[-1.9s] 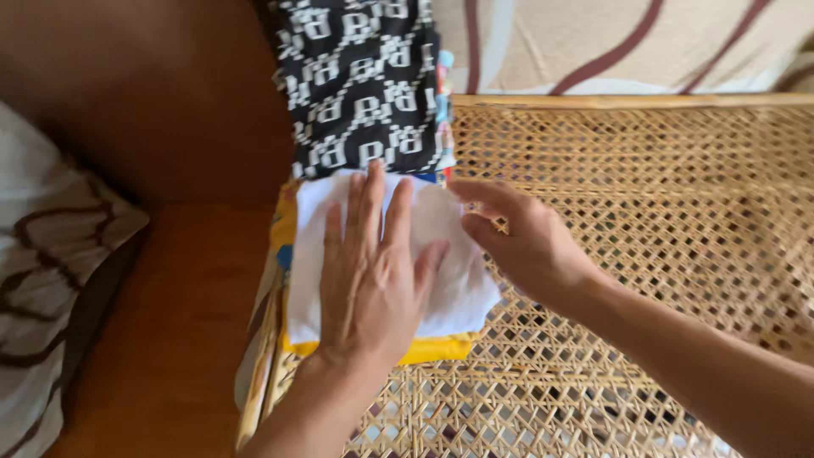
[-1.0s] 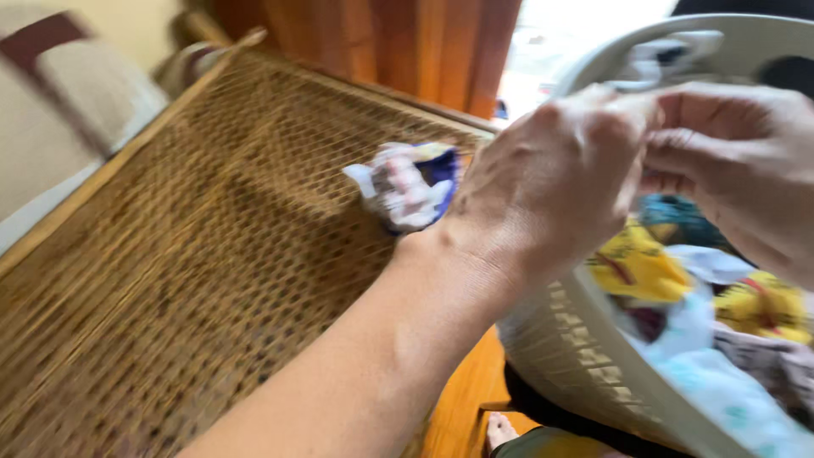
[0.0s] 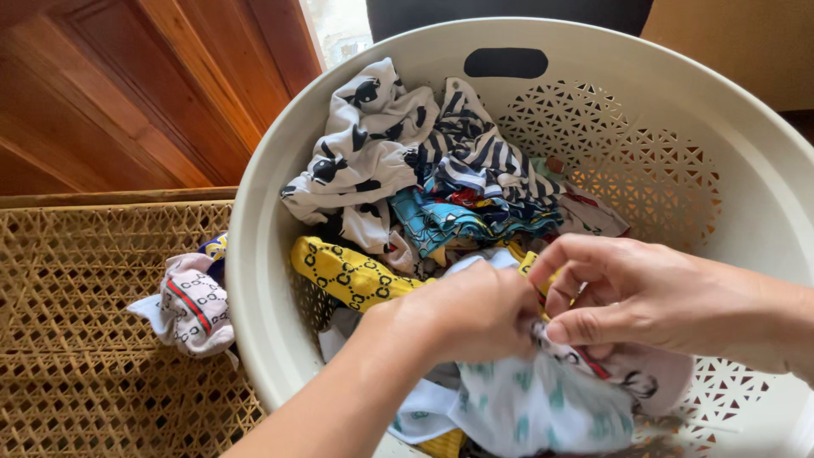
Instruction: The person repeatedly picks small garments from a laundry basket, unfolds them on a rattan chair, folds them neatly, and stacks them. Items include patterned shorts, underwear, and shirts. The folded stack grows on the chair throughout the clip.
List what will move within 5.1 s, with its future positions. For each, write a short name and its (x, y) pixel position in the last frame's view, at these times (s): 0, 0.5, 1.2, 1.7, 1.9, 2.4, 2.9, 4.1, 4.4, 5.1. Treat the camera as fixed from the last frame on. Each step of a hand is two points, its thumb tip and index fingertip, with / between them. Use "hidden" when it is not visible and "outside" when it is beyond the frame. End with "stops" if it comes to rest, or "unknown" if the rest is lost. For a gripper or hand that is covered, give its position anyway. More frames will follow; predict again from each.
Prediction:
white baby pants with teal print: (534, 394) (550, 361) (388, 329) outside hidden outside outside outside outside outside
pale pink sock with black logos: (630, 369) (620, 263) (603, 308) hidden hidden hidden hidden hidden hidden hidden
left hand: (529, 356)/(519, 338) (533, 389)/(493, 305) (289, 240)/(347, 208) unknown
right hand: (550, 334)/(546, 299) (623, 239)/(620, 216) (459, 284)/(420, 241) outside outside outside outside unknown

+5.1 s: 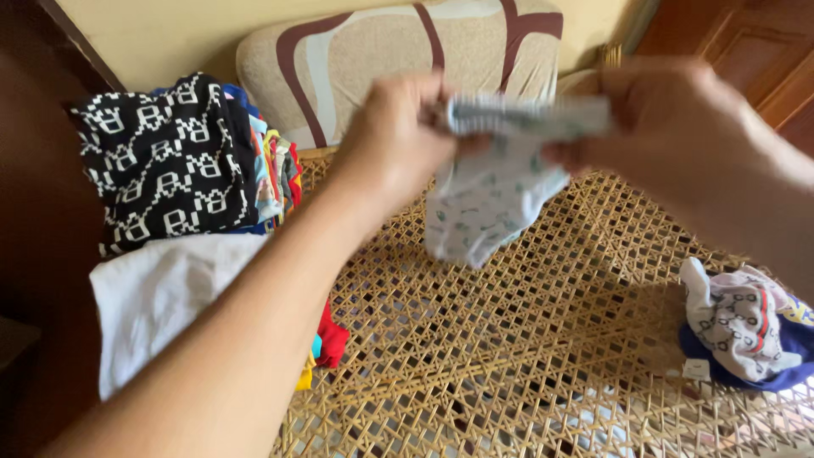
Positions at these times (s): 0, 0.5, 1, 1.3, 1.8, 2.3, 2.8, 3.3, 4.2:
white baby pants with teal print: (496, 178) (469, 351) (483, 344) (492, 351) (460, 288) (339, 246) (223, 275) (224, 293) (274, 295)
stack of folded clothes with white and yellow garments: (178, 305) (178, 305) (178, 305) (178, 305) (178, 305) (178, 305) (178, 305) (178, 305) (266, 375)
left hand: (455, 145)/(468, 127) (456, 380)/(448, 363) (451, 312)/(423, 290) (461, 331)/(439, 313) (408, 258)/(459, 273) (222, 217)/(307, 198) (203, 244)/(158, 208) (161, 262)/(130, 235) (174, 315)/(217, 320)
right hand: (562, 167)/(560, 146) (519, 400)/(517, 390) (510, 316)/(529, 285) (504, 342)/(541, 318) (463, 351)/(435, 319) (402, 226)/(395, 241) (261, 293)/(264, 214) (284, 252)/(309, 224) (334, 282)/(314, 293)

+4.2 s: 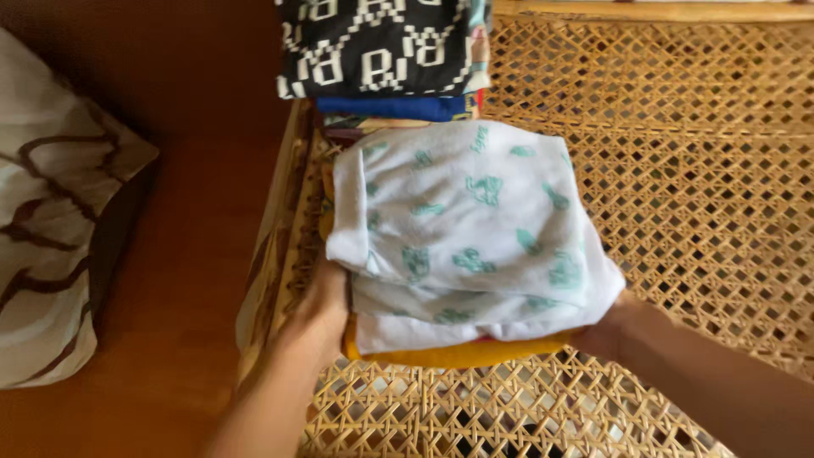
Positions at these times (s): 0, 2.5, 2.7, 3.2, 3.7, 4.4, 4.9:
white baby pants with teal print: (464, 223) (683, 34) (671, 24) stops
stack of folded clothes with white and yellow garments: (464, 324) (596, 116) (592, 123) stops
right hand: (537, 224)/(494, 227) (638, 26)/(638, 0) (630, 36)/outside (628, 60)/outside (702, 84)/outside unknown

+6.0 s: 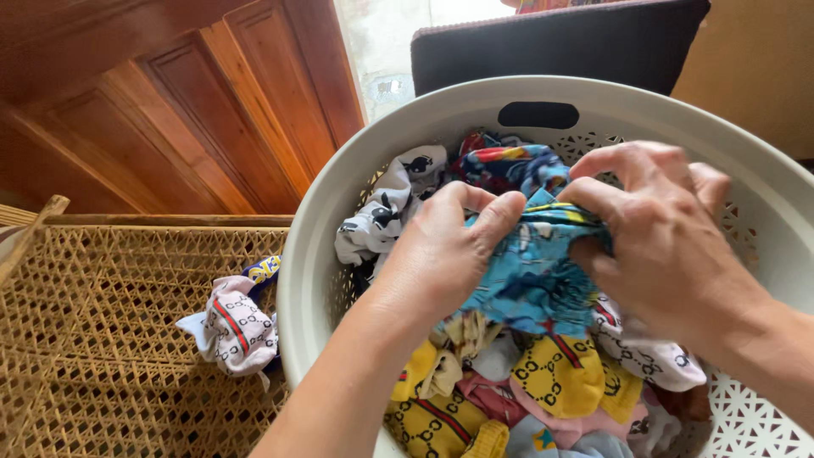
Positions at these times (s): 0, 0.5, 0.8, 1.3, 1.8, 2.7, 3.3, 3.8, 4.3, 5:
blue Spider-Man shorts: (534, 267) (529, 285) (588, 254) (511, 297) (78, 410) outside outside outside outside outside
left hand: (521, 193)/(499, 215) (552, 281)/(483, 224) (534, 244)/(509, 178) (517, 276)/(457, 260) outside outside outside outside outside outside
right hand: (579, 249)/(562, 197) (566, 264)/(545, 215) (600, 180)/(576, 134) (533, 186)/(516, 168) (195, 211)/(151, 180) outside outside outside outside outside

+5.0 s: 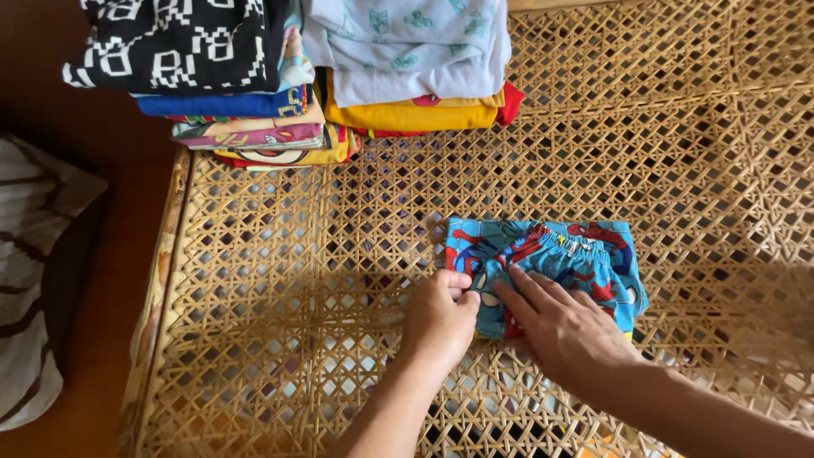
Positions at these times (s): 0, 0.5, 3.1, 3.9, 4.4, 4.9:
blue Spider-Man shorts: (547, 274) (561, 188) outside stops
left hand: (474, 292)/(462, 283) (449, 235)/(456, 261) (473, 37)/outside outside outside outside
right hand: (506, 334)/(497, 275) (602, 176)/(575, 175) (529, 19)/(542, 17) outside outside outside

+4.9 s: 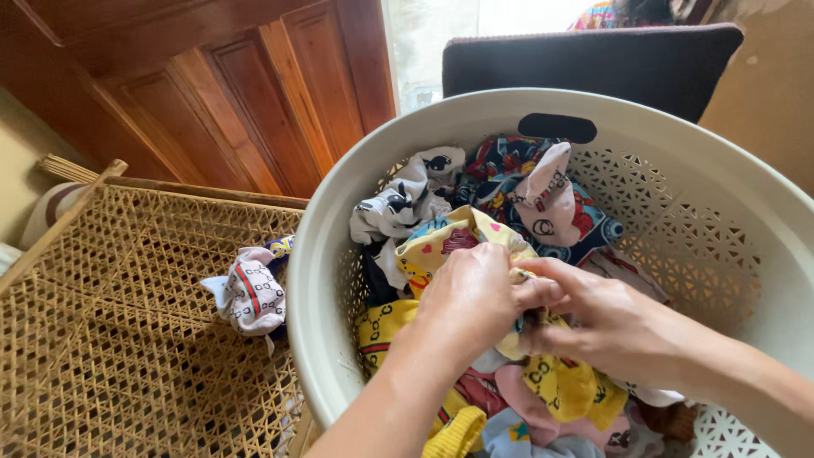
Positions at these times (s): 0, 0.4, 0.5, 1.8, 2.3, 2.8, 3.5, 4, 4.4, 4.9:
yellow cartoon-print pants: (468, 254) (574, 282) (594, 306) outside outside outside outside outside outside outside
left hand: (559, 294)/(506, 284) (582, 221)/(557, 246) (578, 195)/(586, 238) outside outside outside outside unknown
right hand: (531, 333)/(511, 278) (585, 251)/(565, 245) (599, 271)/(567, 240) (48, 367)/(42, 342) (91, 299)/(100, 273) outside outside (206, 386)/(200, 370) outside (204, 284)/(203, 300)

